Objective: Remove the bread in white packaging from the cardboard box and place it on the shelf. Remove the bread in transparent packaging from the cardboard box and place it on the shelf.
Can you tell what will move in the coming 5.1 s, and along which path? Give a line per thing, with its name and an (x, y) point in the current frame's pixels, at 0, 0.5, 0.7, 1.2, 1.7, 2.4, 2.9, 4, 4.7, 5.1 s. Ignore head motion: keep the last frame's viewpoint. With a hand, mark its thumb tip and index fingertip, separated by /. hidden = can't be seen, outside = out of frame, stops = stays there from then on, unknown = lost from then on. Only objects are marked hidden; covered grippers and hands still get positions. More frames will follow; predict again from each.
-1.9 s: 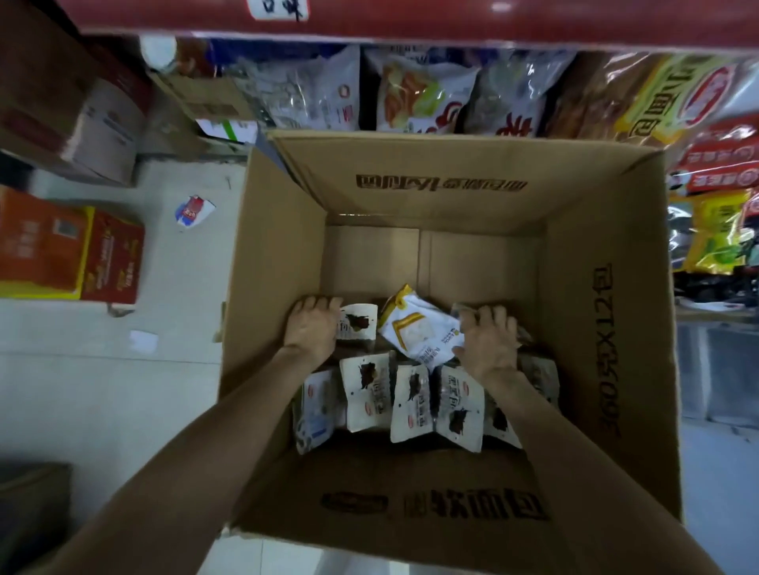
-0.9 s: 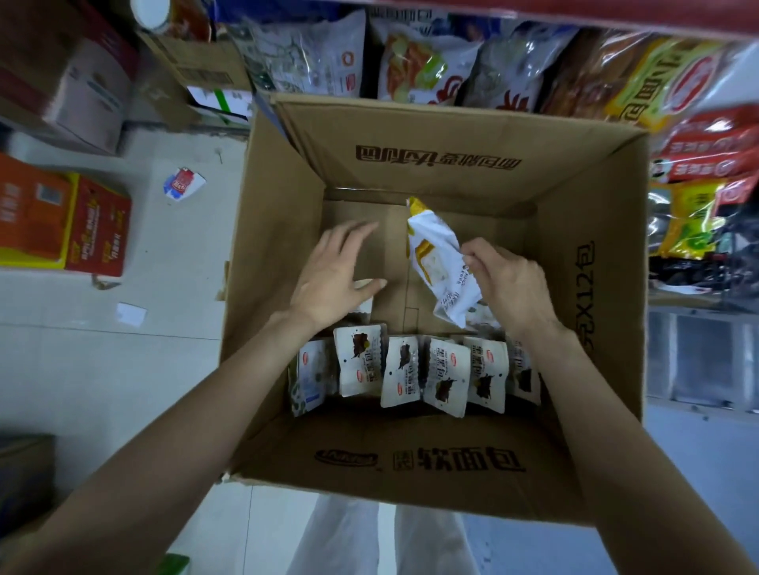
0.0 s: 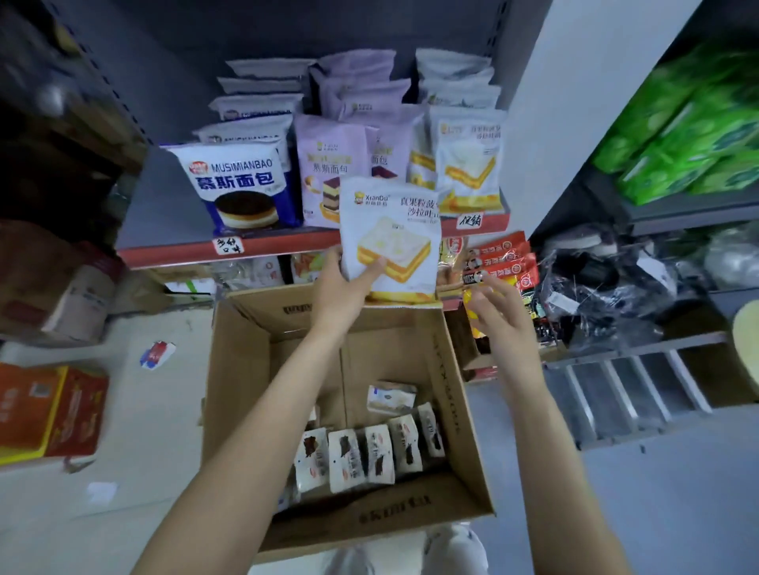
white and yellow toast bag: (390, 241) (499, 165) (489, 165) (477, 167) (473, 165) (476, 177) stops
clear bread pouch with blue label: (391, 398) (391, 398) (391, 398) (391, 398) (391, 398) (391, 398) (391, 398) (352, 388) (248, 338) (61, 232)
clear bread pouch with blue label: (274, 481) (274, 481) (274, 481) (274, 481) (274, 481) (274, 481) (274, 481) (279, 458) (147, 363) (5, 289)
left hand: (381, 256)/(362, 242) (491, 184)/(465, 174) (477, 180)/(450, 174) (474, 189)/(439, 170) (469, 192)/(429, 166) (315, 420)/(310, 407) (275, 419)/(277, 386) (266, 438)/(263, 436) (87, 366)/(103, 364) outside
right hand: (474, 291)/(478, 270) (566, 173)/(534, 176) (547, 163)/(516, 169) (515, 187)/(507, 176) (502, 198)/(516, 181) (391, 392)/(378, 385) (404, 399)/(408, 379) (369, 381)/(369, 380) (262, 294)/(262, 295) (94, 187)/(81, 191)

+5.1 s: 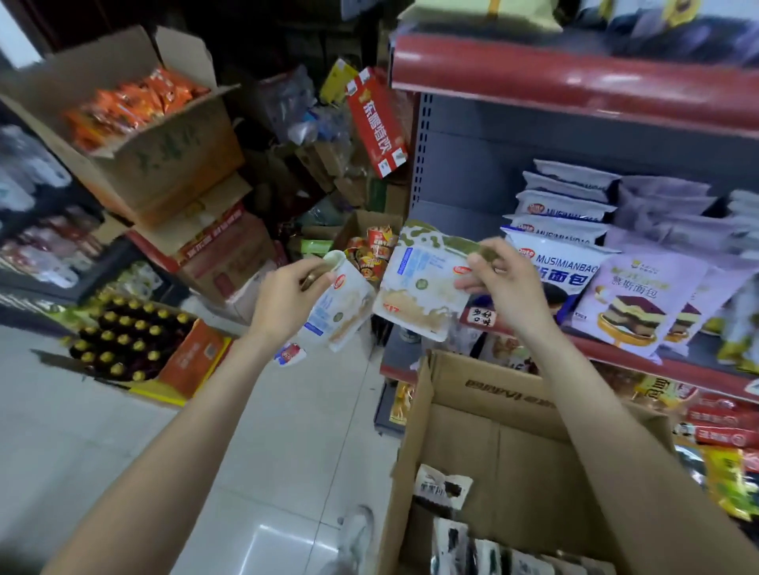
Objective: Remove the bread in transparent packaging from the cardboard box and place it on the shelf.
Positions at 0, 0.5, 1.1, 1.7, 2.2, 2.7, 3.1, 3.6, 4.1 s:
clear bread pouch with blue label: (427, 282) (447, 203) (478, 191) (483, 169) stops
clear bread pouch with blue label: (337, 302) (372, 227) (425, 214) (460, 221) stops
white and clear dark-bread packet: (441, 488) (441, 488) (441, 488) (441, 488) (441, 488) (441, 488) (441, 488) (446, 493) (468, 452)
white and clear dark-bread packet: (449, 547) (449, 547) (449, 547) (449, 547) (449, 547) (449, 547) (449, 547) (451, 564) (516, 494)
left hand: (332, 273)/(331, 271) (366, 192)/(365, 193) (431, 175)/(430, 177) (427, 214)/(432, 217) (419, 240)/(423, 232) (471, 448)/(475, 434) (430, 491)/(437, 455) (425, 482)/(428, 475) (455, 445)/(453, 445)
right hand: (471, 255)/(468, 257) (478, 183)/(478, 180) (442, 218)/(464, 182) (441, 254)/(469, 212) (435, 277)/(446, 241) (535, 492)/(525, 474) (520, 539)/(510, 515) (455, 522)/(442, 512) (545, 488)/(540, 488)

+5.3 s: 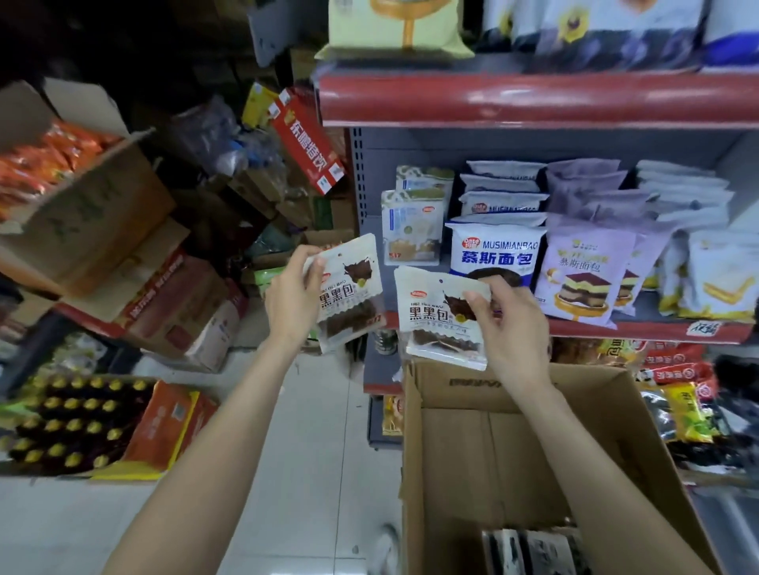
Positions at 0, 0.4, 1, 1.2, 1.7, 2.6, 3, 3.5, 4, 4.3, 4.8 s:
white and clear dark-bread packet: (347, 292) (338, 252) (358, 219) (390, 221) (379, 218) (372, 178) stops
white and clear dark-bread packet: (441, 317) (406, 301) (381, 272) (397, 272) (395, 271) (380, 226) stops
white and clear dark-bread packet: (527, 560) (527, 560) (527, 560) (527, 560) (527, 560) (527, 560) (527, 560) (527, 560) (516, 559) (505, 547) (498, 510)
white and clear dark-bread packet: (559, 563) (559, 563) (559, 563) (559, 563) (559, 563) (559, 563) (559, 563) (559, 563) (559, 561) (552, 555) (585, 505)
left hand: (319, 255)/(321, 256) (305, 232)/(311, 237) (334, 210)/(339, 217) (367, 207)/(372, 215) (365, 251)/(358, 233) (347, 210)/(357, 218) (363, 258)/(372, 256) (497, 484)/(495, 467) outside/(495, 572) (496, 558)/(485, 551) (474, 503)/(470, 497)
right hand: (473, 289)/(474, 290) (432, 265)/(433, 271) (399, 243)/(402, 248) (421, 245)/(422, 247) (418, 251)/(425, 245) (388, 252)/(403, 216) (408, 301)/(406, 282) (568, 522)/(567, 522) (569, 563)/(579, 548) outside (608, 503)/(594, 495)

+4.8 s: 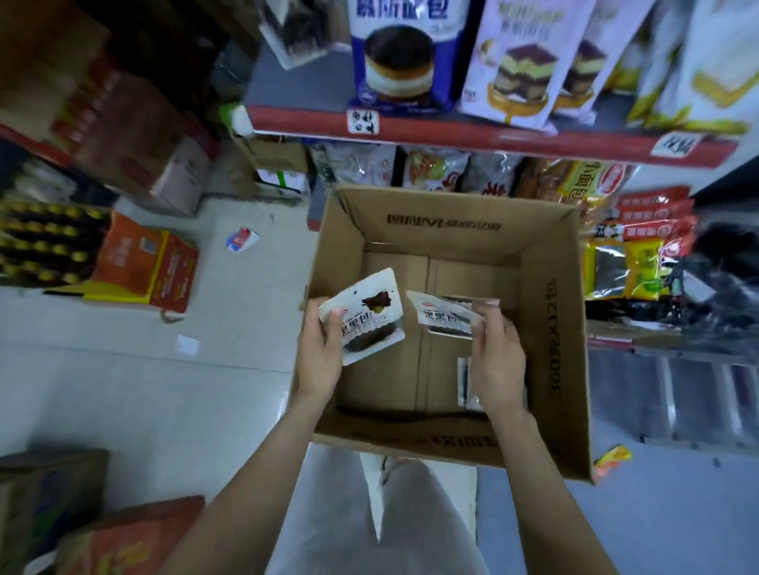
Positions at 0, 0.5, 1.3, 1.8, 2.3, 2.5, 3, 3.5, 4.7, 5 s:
white and clear dark-bread packet: (365, 315) (200, 162) (237, 37) (267, 55) (274, 45) (266, 28) stops
white and clear dark-bread packet: (451, 315) (279, 95) outside outside outside stops
white and clear dark-bread packet: (468, 383) (468, 383) (468, 383) (468, 383) (468, 383) (468, 383) (468, 383) (471, 385) (216, 42) (239, 57)
white and clear dark-bread packet: hidden hidden hidden hidden hidden hidden (506, 359) (499, 362) (297, 43) (287, 32)
left hand: (342, 308)/(341, 304) (140, 126)/(143, 129) outside (246, 68)/(227, 27) (237, 70)/(200, 30) (241, 111)/(243, 100) (430, 331)/(437, 318) (470, 361)/(473, 360) (184, 17)/(190, 20) (242, 76)/(209, 32)
right hand: (477, 316)/(471, 312) (369, 73)/(372, 79) (309, 62)/(298, 35) (309, 69)/(316, 19) (299, 105)/(300, 66) (378, 221)/(372, 199) (504, 368)/(523, 356) (517, 367)/(519, 363) (329, 6)/outside (287, 42)/outside

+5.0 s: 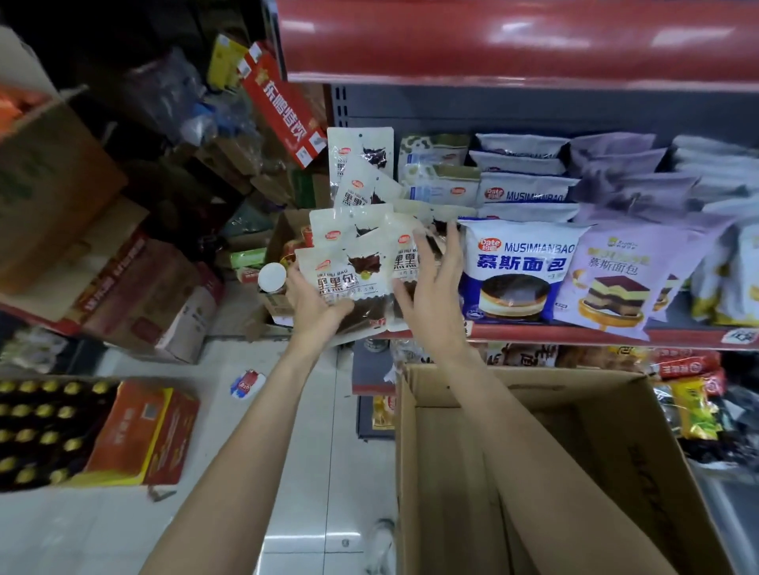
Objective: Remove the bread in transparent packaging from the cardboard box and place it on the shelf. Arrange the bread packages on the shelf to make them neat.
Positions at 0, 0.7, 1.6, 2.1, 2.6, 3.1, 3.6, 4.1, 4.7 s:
white and yellow toast bag: (745, 276) (745, 276) (745, 276) (745, 276) (745, 276) (748, 271) (751, 272) outside outside
white and clear dark-bread packet: (350, 288) (361, 257) (353, 260) (353, 260) (353, 260) hidden hidden hidden hidden
white and clear dark-bread packet: (406, 273) (440, 252) (442, 267) stops
white and yellow toast bag: hidden hidden (712, 226) (712, 226) (712, 226) (712, 226) (745, 213) outside (758, 208)
white and yellow toast bag: hidden hidden (690, 248) (690, 248) (690, 248) (690, 248) (755, 195) outside outside
left hand: (349, 302)/(316, 265) (367, 282)/(325, 251) (588, 498)/(588, 478) outside outside/(731, 262) (757, 258)/(672, 241) (752, 280)/(703, 235) outside/(736, 227) outside/(751, 232)
right hand: (399, 277)/(421, 234) (408, 305)/(420, 271) (675, 503)/(663, 479) outside outside outside outside outside outside

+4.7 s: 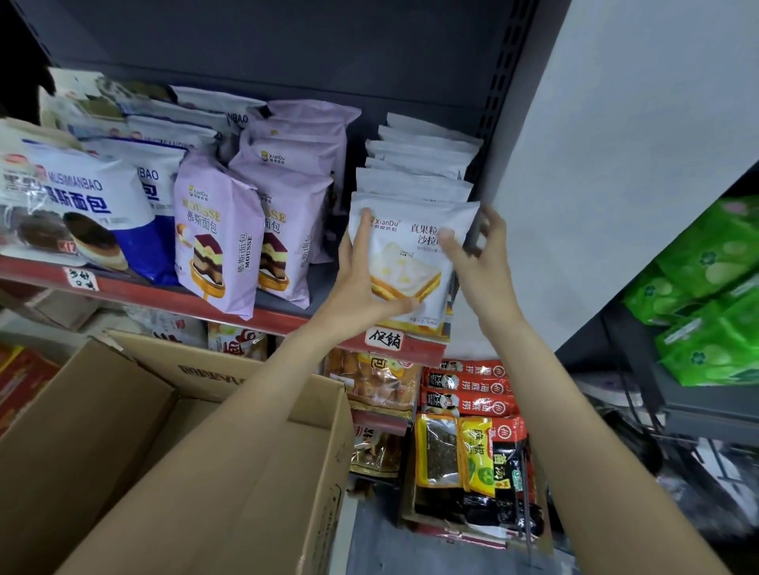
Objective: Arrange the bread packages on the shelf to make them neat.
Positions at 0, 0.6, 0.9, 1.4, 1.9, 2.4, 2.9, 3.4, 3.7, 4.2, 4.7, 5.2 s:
white and yellow toast bag: (413, 188) (415, 193) (429, 195) (433, 197) (433, 201) (436, 199) (426, 197) (426, 199) (426, 198) (430, 198) (436, 197) (423, 191)
white and yellow toast bag: (410, 170) (416, 168) (423, 165) (417, 166) (422, 174) (422, 169) (406, 171) (408, 169) (408, 169) (404, 166) (414, 166) (428, 167)
left hand: (418, 301)/(368, 206) (404, 234)/(351, 174) (431, 254)/(420, 155) (422, 269)/(423, 180) (422, 269)/(422, 182) (427, 278)/(428, 184) (428, 273)/(391, 166) (432, 271)/(383, 174) (427, 271)/(384, 175) (426, 273)/(381, 176) (425, 272)/(380, 176) (409, 266)/(362, 195)
right hand: (435, 230)/(470, 207) (441, 252)/(486, 213) (468, 174)/(460, 164) (468, 168)/(450, 172) (480, 176)/(474, 180) (481, 165)/(472, 167) (419, 174)/(418, 160) (435, 150)/(431, 157) (407, 146)/(404, 134) (388, 168)/(376, 134) (394, 153)/(390, 145) (441, 241)/(494, 200)

